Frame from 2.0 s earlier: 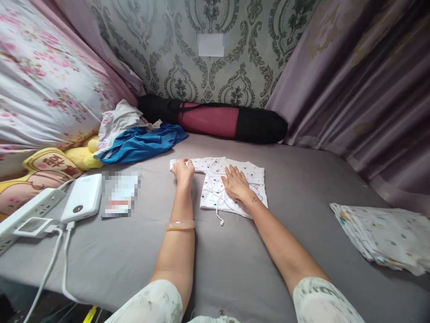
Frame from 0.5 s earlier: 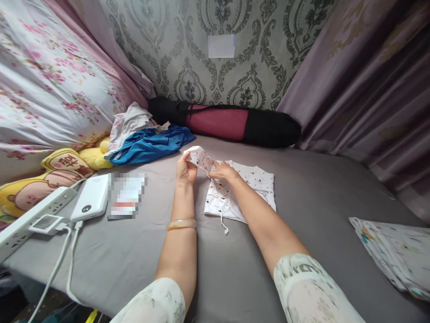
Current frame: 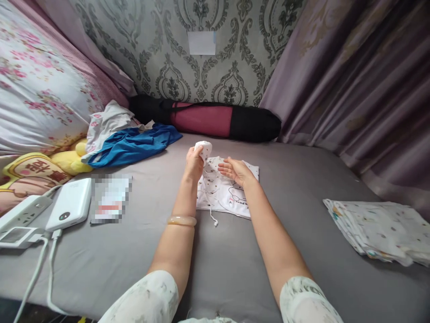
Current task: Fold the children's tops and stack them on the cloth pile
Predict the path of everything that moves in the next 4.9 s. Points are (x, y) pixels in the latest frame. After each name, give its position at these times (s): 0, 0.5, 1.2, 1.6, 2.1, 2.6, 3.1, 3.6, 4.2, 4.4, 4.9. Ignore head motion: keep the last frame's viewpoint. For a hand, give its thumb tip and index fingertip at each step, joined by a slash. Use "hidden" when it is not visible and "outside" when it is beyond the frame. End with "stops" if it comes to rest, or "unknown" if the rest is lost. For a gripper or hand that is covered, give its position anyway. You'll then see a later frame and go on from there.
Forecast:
left hand: (203, 144)/(201, 146) (203, 153)/(205, 153) (209, 174)/(213, 166) (206, 161)/(209, 158) (218, 168)/(217, 161) (222, 166)/(219, 158) (225, 171)/(218, 162) (221, 170)/(213, 161) (226, 174)/(224, 166) (226, 173)/(225, 166) (225, 185)/(225, 173)
right hand: (227, 158)/(222, 160) (230, 162)/(227, 162) (237, 173)/(237, 164) (239, 168)/(236, 163) (219, 176)/(218, 168) (227, 173)/(228, 161) (229, 174)/(231, 166) (237, 172)/(243, 167) (229, 175)/(229, 167) (229, 175)/(229, 167) (233, 190)/(231, 178)

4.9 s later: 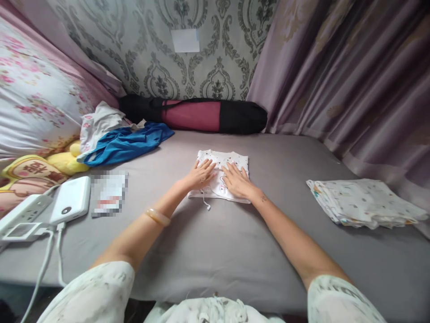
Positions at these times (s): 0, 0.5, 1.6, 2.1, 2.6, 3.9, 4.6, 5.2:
white patterned children's top: (220, 176) (219, 175) (220, 175) (220, 174) (220, 172) (223, 161) stops
left hand: (216, 174)/(216, 164) (210, 188)/(216, 181) (199, 195)/(201, 189) (192, 193)/(193, 197) (195, 183)/(196, 181) (202, 150)/(203, 151) (208, 150)/(208, 152) (218, 160)/(218, 155)
right hand: (223, 177)/(222, 167) (228, 186)/(225, 175) (248, 203)/(243, 195) (252, 201)/(243, 202) (249, 192)/(242, 191) (245, 155)/(246, 156) (240, 152)/(238, 153) (221, 161)/(221, 155)

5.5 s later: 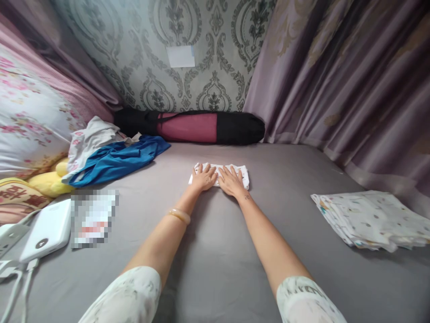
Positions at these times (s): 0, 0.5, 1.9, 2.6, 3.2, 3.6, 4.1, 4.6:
left hand: (217, 174)/(215, 168) (218, 173)/(210, 166) (213, 171)/(209, 163) (216, 174)/(213, 167) (218, 176)/(219, 169) (214, 170)/(215, 164) (199, 171)/(205, 167) (185, 165)/(188, 160)
right hand: (220, 177)/(219, 169) (221, 175)/(227, 167) (229, 172)/(233, 165) (226, 173)/(227, 167) (223, 176)/(222, 169) (219, 174)/(219, 166) (210, 174)/(212, 168) (204, 173)/(207, 166)

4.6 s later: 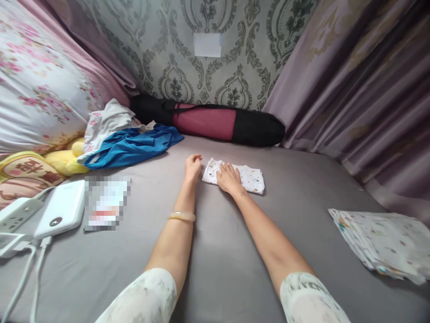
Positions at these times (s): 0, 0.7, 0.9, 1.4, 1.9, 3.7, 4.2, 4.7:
white patterned children's top: (233, 177) (233, 177) (233, 177) (233, 176) (235, 176) (231, 176) (236, 170) (240, 194)
left hand: (199, 160)/(202, 155) (198, 160)/(201, 156) (198, 160)/(201, 156) (207, 160)/(212, 156) (215, 167)/(222, 163) unknown
right hand: (218, 171)/(221, 164) (205, 167)/(209, 158) (200, 171)/(204, 162) (221, 171)/(223, 163) (232, 171)/(234, 165) (252, 173)/(253, 168) (262, 168)/(262, 166) (274, 204)/(265, 200)

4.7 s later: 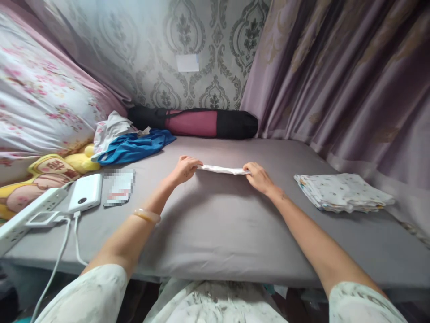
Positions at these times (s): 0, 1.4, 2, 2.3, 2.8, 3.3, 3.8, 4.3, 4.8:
white patterned children's top: (222, 170) (219, 180) stops
left hand: (196, 166)/(203, 166) (211, 177)/(216, 172) (214, 178)/(215, 171) (214, 177)/(215, 170) (213, 177)/(212, 170) (209, 177)/(207, 169) (202, 177)/(202, 169) (198, 175)/(201, 169) (198, 176)/(197, 167)
right hand: (249, 173)/(242, 172) (217, 178)/(218, 169) (216, 179)/(215, 170) (218, 176)/(217, 168) (221, 178)/(222, 169) (227, 178)/(230, 170) (234, 178)/(237, 171) (225, 179)/(227, 171) unknown

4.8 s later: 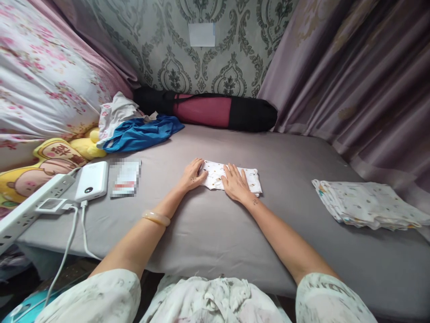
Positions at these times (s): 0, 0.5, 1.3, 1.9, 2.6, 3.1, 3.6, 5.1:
left hand: (206, 172)/(206, 162) (205, 168)/(205, 162) (195, 159)/(199, 158) (199, 162)/(202, 159) (212, 178)/(215, 169) stops

